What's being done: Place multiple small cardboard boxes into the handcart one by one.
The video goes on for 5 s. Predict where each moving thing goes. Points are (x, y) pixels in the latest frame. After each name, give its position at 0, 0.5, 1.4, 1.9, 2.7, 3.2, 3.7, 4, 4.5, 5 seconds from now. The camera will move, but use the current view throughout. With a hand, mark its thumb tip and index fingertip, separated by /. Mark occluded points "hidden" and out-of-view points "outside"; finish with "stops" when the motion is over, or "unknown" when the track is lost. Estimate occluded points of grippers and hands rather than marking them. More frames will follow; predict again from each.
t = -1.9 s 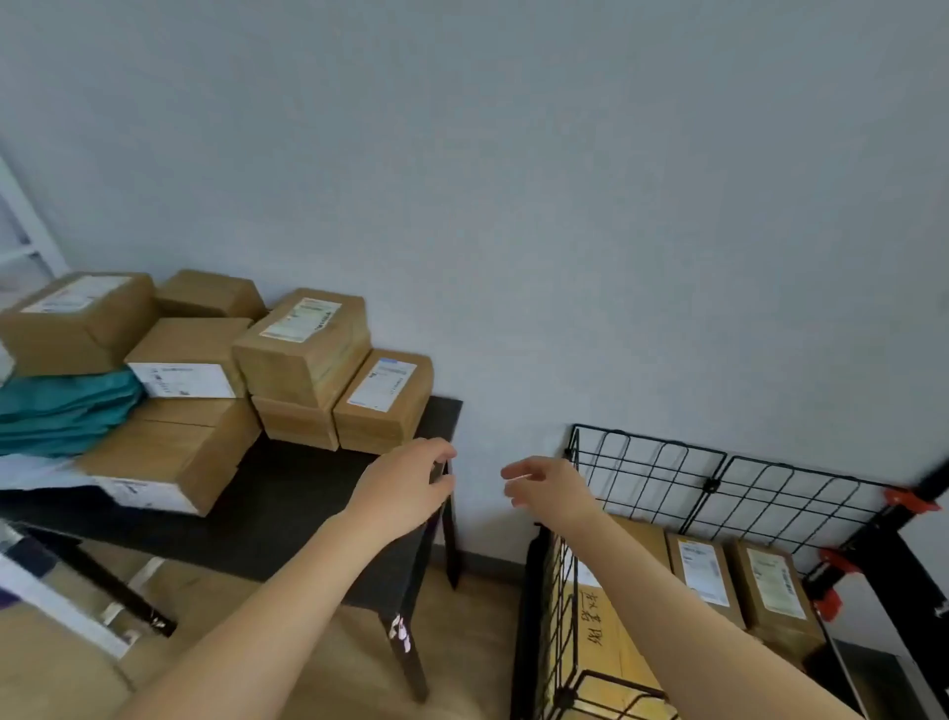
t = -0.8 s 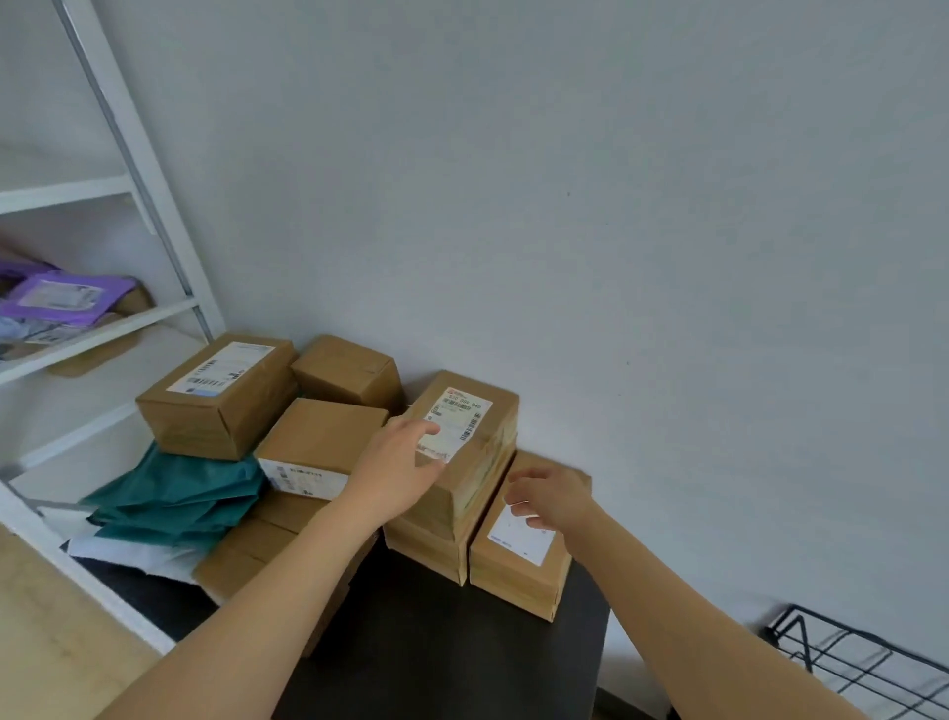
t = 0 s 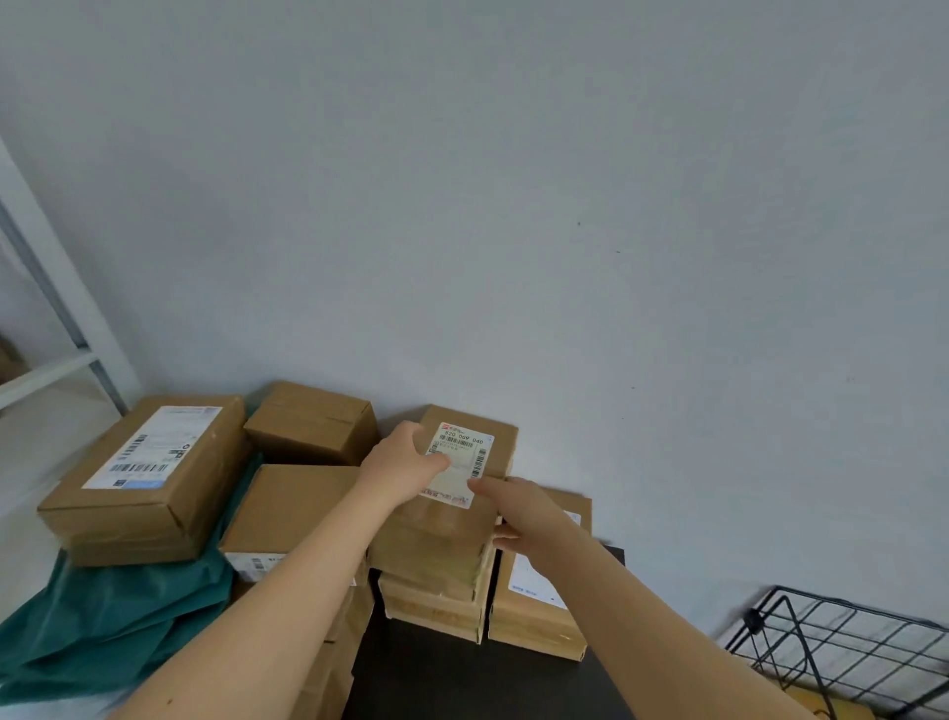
small cardboard box with red-marked label: (445, 497) (473, 471) (675, 598) outside outside outside outside outside outside outside
left hand: (446, 455)/(428, 427) (441, 431)/(441, 435) (638, 558)/(621, 508) outside outside outside outside outside outside outside
right hand: (466, 483)/(471, 484) (515, 478)/(517, 467) (742, 633)/(773, 598) outside outside outside outside outside outside outside

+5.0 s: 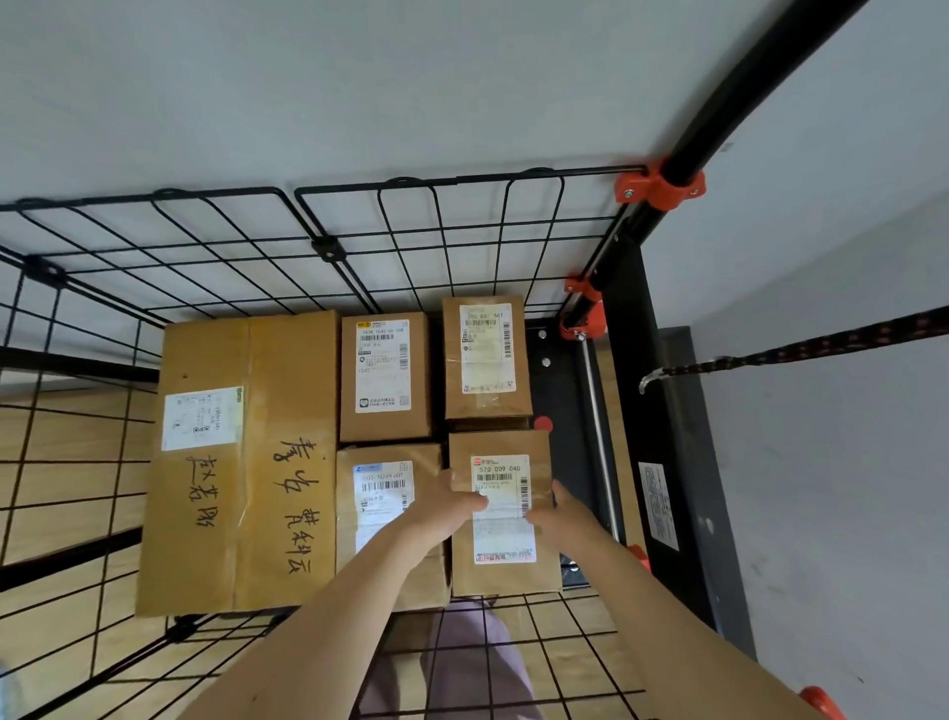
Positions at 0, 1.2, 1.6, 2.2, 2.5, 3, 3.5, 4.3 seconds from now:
left hand: (483, 500)/(453, 465) outside unknown
right hand: (529, 515)/(528, 486) outside unknown

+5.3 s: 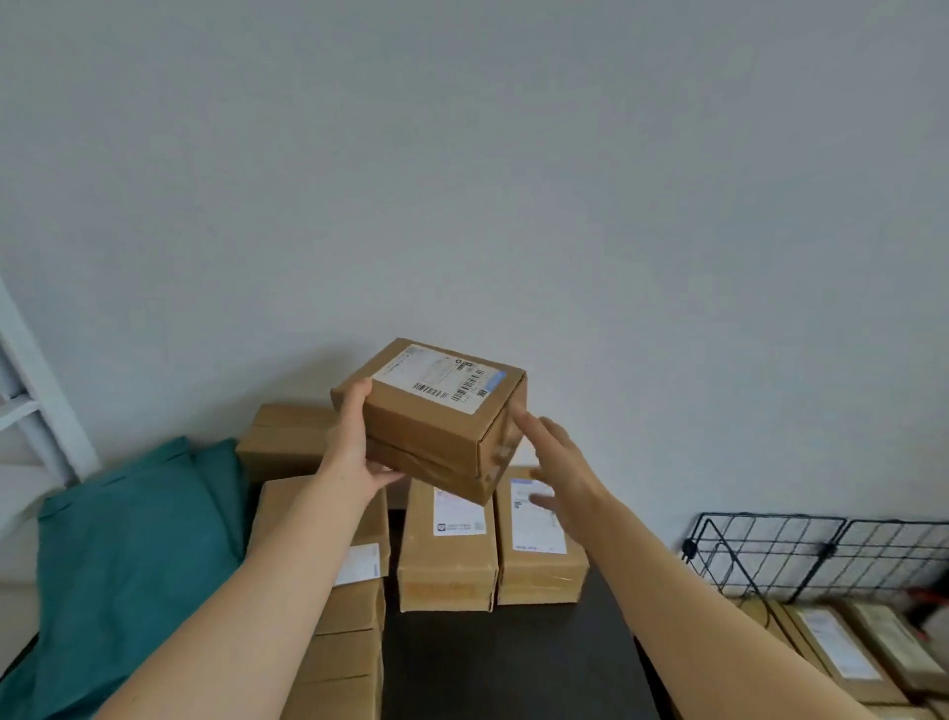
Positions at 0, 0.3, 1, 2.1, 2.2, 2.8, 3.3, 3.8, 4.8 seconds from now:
small cardboard box with blue-striped label: (433, 416) (591, 448) outside (873, 600) (851, 612) (743, 617) stops
left hand: (376, 382)/(370, 409) (549, 421)/(524, 449) outside/(857, 584) (882, 582)/(857, 568) (855, 593)/(833, 585) (749, 620)/(719, 604) (749, 619)/(713, 582) (789, 604)/(759, 582) (738, 608)/(715, 566)
right hand: (510, 406)/(527, 416) (686, 477)/(672, 494) outside (909, 590)/(910, 578) (883, 602)/(880, 584) (784, 623)/(765, 605) (790, 625)/(758, 599) (833, 616)/(808, 606) (768, 608)/(744, 592)

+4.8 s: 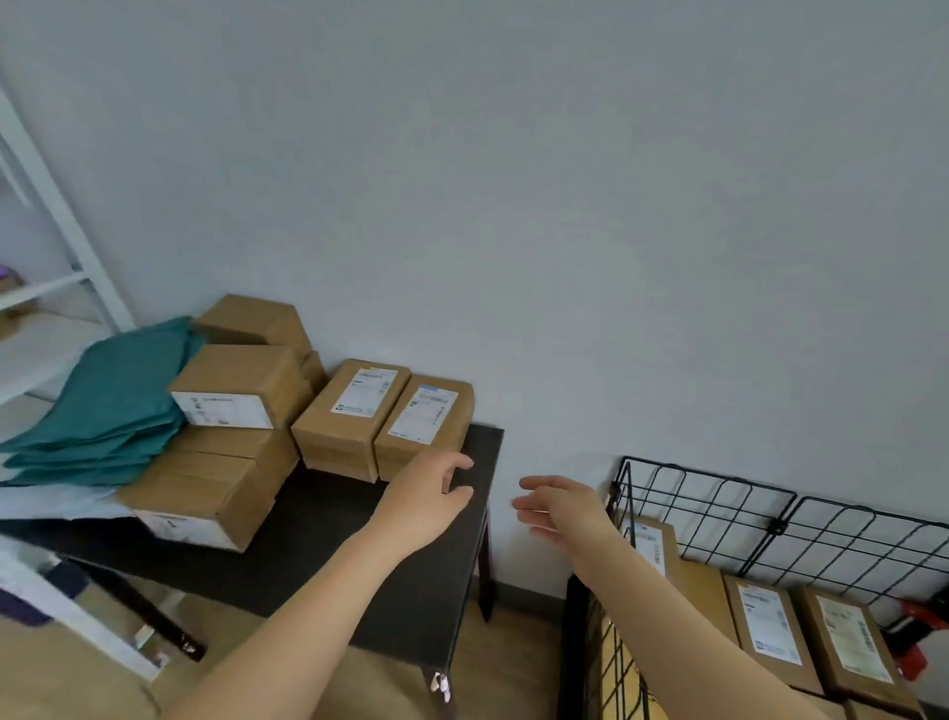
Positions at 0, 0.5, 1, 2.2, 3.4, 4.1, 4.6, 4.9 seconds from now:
small cardboard box with blue-logo label: (426, 423) (426, 423) (430, 433) (455, 431) (627, 470) (758, 550) (720, 586) (709, 595)
left hand: (474, 482)/(478, 450) (379, 481)/(378, 445) (405, 415)/(401, 389) (425, 390)/(424, 381) (610, 450)/(594, 408) (773, 527)/(736, 497) (732, 593)/(700, 538) (720, 605)/(695, 548)
right hand: (529, 500)/(518, 484) (440, 489)/(434, 478) (450, 427)/(453, 424) (469, 400)/(474, 407) (643, 465)/(652, 452) (800, 534)/(803, 534) (755, 567)/(762, 566) (741, 585)/(742, 581)

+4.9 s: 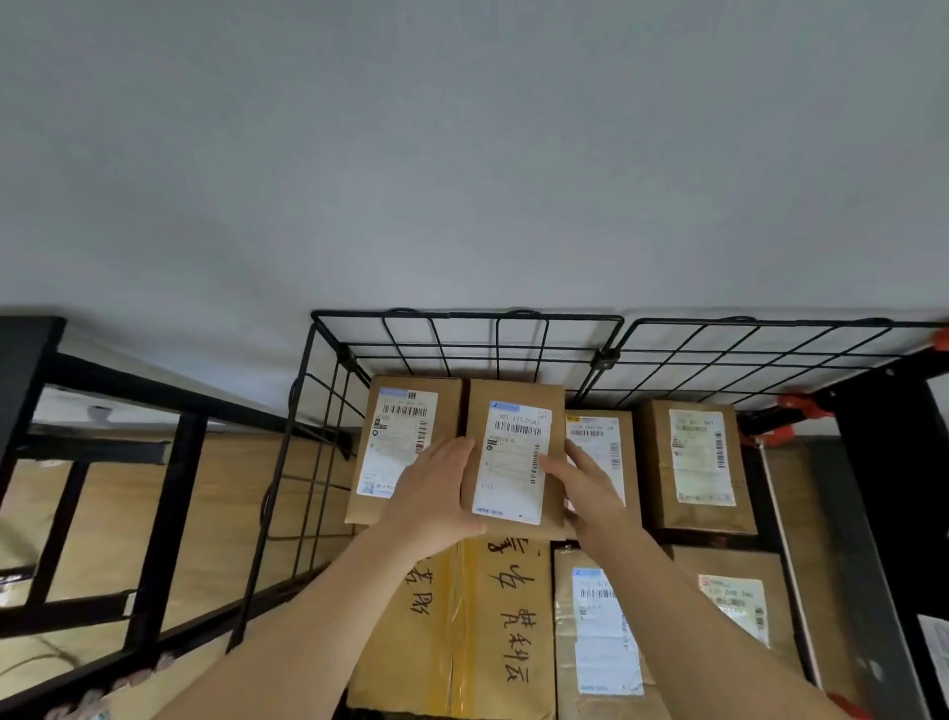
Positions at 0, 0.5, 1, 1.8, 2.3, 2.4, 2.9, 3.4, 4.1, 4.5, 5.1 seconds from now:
small cardboard box with blue-logo label: (513, 459) (511, 457) (512, 437) stops
left hand: (485, 518)/(471, 424) (475, 516)/(470, 429) (385, 545)/(395, 444) outside unknown
right hand: (536, 463)/(555, 437) (550, 467)/(569, 443) (524, 497)/(519, 453) outside unknown

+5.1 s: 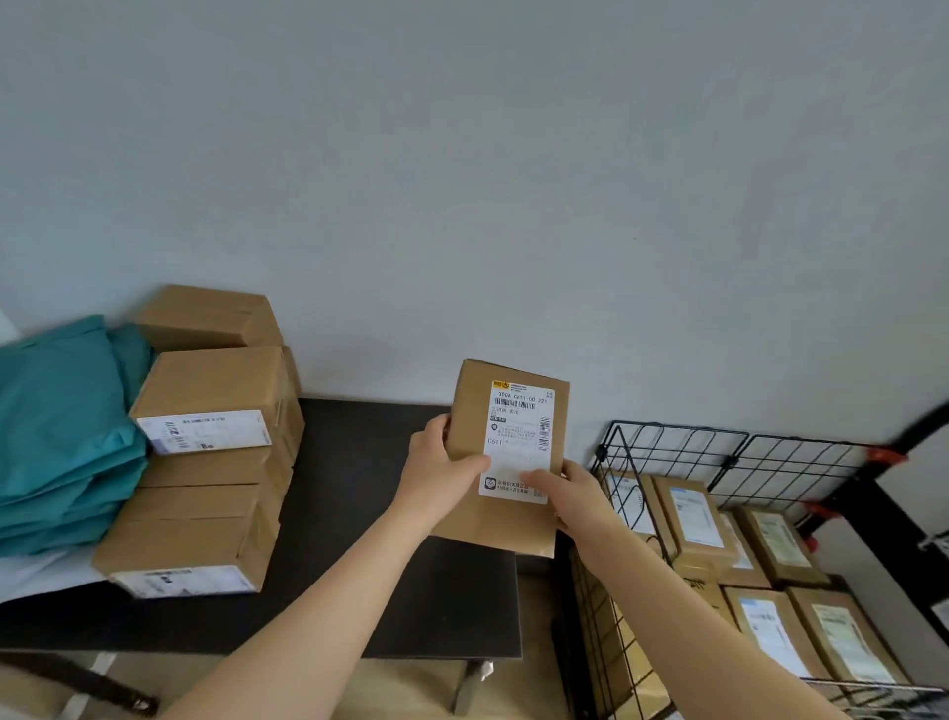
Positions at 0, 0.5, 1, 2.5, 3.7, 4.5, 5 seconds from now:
small cardboard box with yellow-logo label: (504, 456) (676, 453) (724, 527) (680, 613) hidden hidden hidden
small taped cardboard box with side label: (190, 540) (190, 540) (190, 540) (190, 540) (190, 540) (207, 544) (211, 560)
left hand: (488, 452)/(461, 412) (680, 443)/(642, 403) (742, 505)/(705, 484) (697, 567)/(691, 564) (307, 442)/(308, 419) (134, 578)/(89, 529) (105, 583)/(101, 543)
right hand: (522, 474)/(534, 461) (715, 468)/(712, 459) (778, 528)/(771, 526) (726, 567)/(712, 568) (373, 439)/(359, 432) (209, 555)/(225, 504) (209, 581)/(226, 511)

